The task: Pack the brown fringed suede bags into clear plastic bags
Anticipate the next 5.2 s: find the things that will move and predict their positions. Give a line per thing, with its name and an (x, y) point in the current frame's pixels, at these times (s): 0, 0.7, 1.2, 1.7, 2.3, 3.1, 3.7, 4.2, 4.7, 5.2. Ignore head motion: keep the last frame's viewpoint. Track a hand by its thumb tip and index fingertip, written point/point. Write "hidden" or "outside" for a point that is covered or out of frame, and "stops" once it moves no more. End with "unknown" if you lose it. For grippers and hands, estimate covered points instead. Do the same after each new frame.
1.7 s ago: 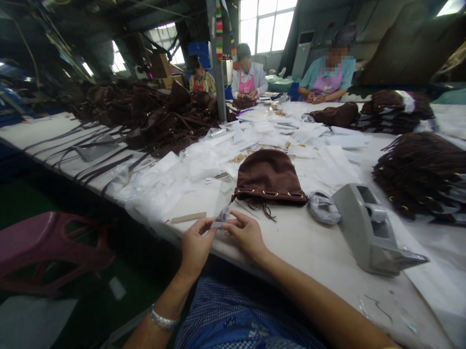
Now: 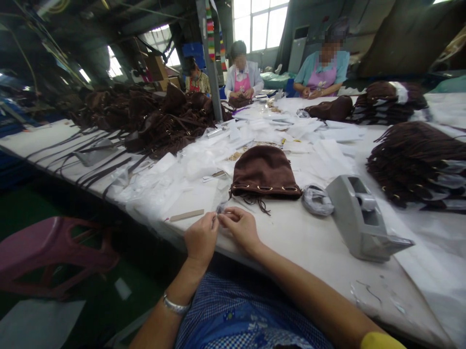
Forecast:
piece of clear tape: hidden hidden hidden (397, 237) (397, 243) (233, 220) hidden hidden hidden hidden
left hand: (216, 217)/(215, 216) (221, 217)/(220, 210) (226, 220)/(222, 213) (228, 223)/(222, 216) (227, 223)/(221, 216) (227, 222)/(224, 216) (222, 221)/(222, 216) (222, 220)/(219, 214) (223, 220)/(218, 212) (217, 215)/(216, 209)
right hand: (219, 215)/(222, 212) (225, 214)/(227, 205) (227, 220)/(230, 208) (404, 222)/(390, 231) (416, 246)/(405, 245) (231, 223)/(227, 213) (228, 219)/(228, 198) (231, 220)/(230, 196) (223, 216)/(229, 201) (246, 214)/(243, 204)

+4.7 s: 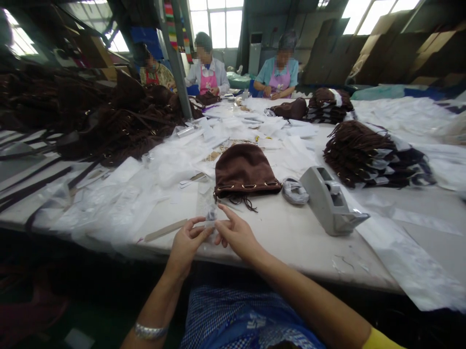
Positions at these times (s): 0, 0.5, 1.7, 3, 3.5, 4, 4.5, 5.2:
short tan flat strip: hidden (230, 203) (203, 224) (194, 221) (193, 222) (207, 219) (214, 223) (230, 204)
brown bag strap in clear plastic sleeve: (210, 219) (207, 217) (201, 221) (195, 224) (193, 223) (202, 223) (206, 224) (199, 223)
left hand: (213, 228)/(205, 220) (207, 224)/(202, 217) (200, 225)/(196, 219) (192, 222)/(192, 218) (192, 222)/(193, 217) (202, 223)/(201, 220) (208, 227)/(204, 219) (199, 225)/(200, 220)
right hand: (213, 224)/(216, 206) (236, 217)/(231, 206) (201, 225)/(206, 224) (204, 228)/(200, 230) (204, 218)/(200, 218) (210, 222)/(203, 216) (212, 234)/(211, 227) (229, 222)/(222, 219)

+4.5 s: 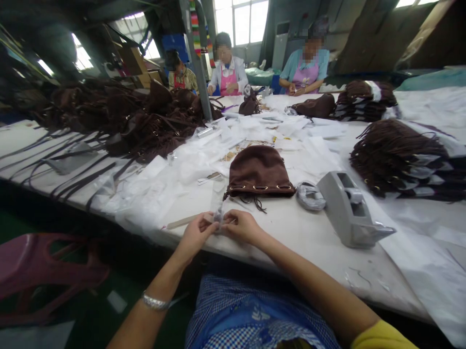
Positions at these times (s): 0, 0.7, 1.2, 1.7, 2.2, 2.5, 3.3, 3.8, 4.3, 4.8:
short tan flat strip: (225, 220) (240, 204) hidden hidden hidden hidden (264, 234) stops
brown bag strap in clear plastic sleeve: (218, 220) (212, 218) (213, 221) (212, 223) (209, 218) (208, 224) (220, 225) (222, 226) (214, 223) (213, 217)
left hand: (219, 223)/(217, 216) (212, 220)/(214, 216) (212, 219)/(212, 217) (211, 220)/(210, 219) (205, 207)/(204, 206) (204, 205)/(204, 202) (216, 193)/(219, 193) (210, 199)/(210, 205) (207, 218)/(209, 220) (210, 219)/(214, 221)
right hand: (224, 229)/(223, 223) (239, 221)/(233, 217) (220, 227)/(215, 230) (221, 226)/(212, 227) (226, 228)/(218, 220) (223, 232)/(215, 226) (219, 251)/(225, 266) (220, 248)/(222, 259) (229, 228)/(224, 230) (219, 215)/(218, 214)

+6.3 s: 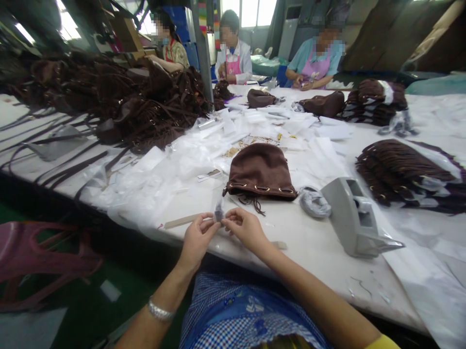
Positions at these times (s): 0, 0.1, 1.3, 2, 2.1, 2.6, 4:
short tan flat strip: (275, 245) (275, 245) (242, 232) (231, 221) (226, 223) (228, 220) (208, 215)
left hand: (220, 223)/(214, 216) (221, 223)/(215, 217) (214, 219)/(209, 213) (214, 218)/(209, 211) (212, 218)/(206, 210) (215, 217)/(206, 209) (211, 214)/(210, 207)
right hand: (222, 221)/(224, 219) (222, 220)/(224, 220) (244, 230)/(239, 230) (222, 219)/(221, 223) (222, 220)/(219, 223) (218, 218)/(215, 219) (219, 213)/(216, 216)

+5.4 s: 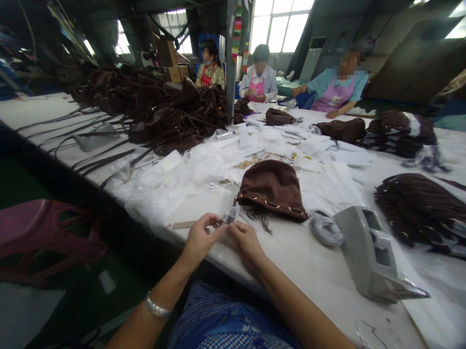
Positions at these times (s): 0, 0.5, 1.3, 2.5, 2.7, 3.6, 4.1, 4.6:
short tan flat strip: (222, 224) (224, 227) (227, 232) (222, 227) (224, 227) (221, 230) hidden hidden
brown bag strap in clear plastic sleeve: (231, 216) (227, 220) (221, 221) (225, 221) (225, 220) (221, 224) (217, 217) (216, 216)
left hand: (227, 225)/(221, 220) (221, 224)/(222, 222) (219, 225)/(213, 220) (220, 229)/(218, 223) (220, 231)/(218, 223) (216, 227)/(214, 225) (212, 221)/(213, 219) (211, 221)/(214, 218)
right hand: (229, 226)/(225, 229) (228, 226)/(223, 230) (233, 225)/(226, 225) (224, 228)/(230, 227) (224, 228)/(230, 228) (227, 232)/(226, 233) (219, 222)/(222, 224) (217, 221)/(221, 225)

